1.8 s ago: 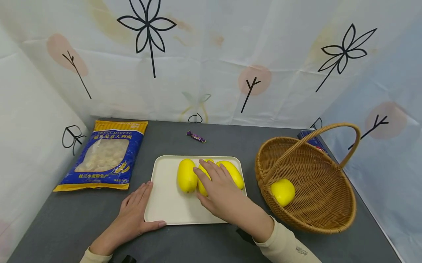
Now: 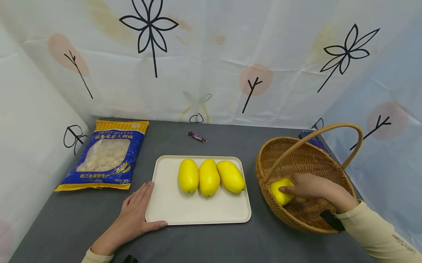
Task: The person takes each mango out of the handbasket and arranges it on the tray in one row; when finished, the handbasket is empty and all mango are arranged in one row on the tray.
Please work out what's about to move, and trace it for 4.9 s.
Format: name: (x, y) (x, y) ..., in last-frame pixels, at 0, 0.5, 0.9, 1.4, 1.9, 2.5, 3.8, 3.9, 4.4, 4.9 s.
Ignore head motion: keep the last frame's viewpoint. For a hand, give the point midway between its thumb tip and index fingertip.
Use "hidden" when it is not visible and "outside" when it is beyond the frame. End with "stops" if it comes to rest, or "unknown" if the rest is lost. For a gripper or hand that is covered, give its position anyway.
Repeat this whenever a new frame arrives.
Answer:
yellow mango: (283, 191) (282, 191) (281, 189) (283, 188) (282, 188) (286, 177) (297, 192) (296, 193) (271, 192) (226, 180)
right hand: (286, 188) (282, 186) (280, 185) (283, 184) (282, 185) (284, 176) (299, 191) (298, 192) (272, 190) (226, 179)

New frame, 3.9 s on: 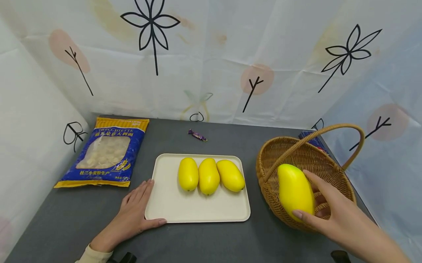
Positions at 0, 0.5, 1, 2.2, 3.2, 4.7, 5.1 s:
yellow mango: (296, 193) (271, 191) (227, 178) (166, 166) (162, 174) stops
right hand: (298, 191) (273, 190) (226, 178) (166, 167) (157, 180) (162, 176) (162, 176)

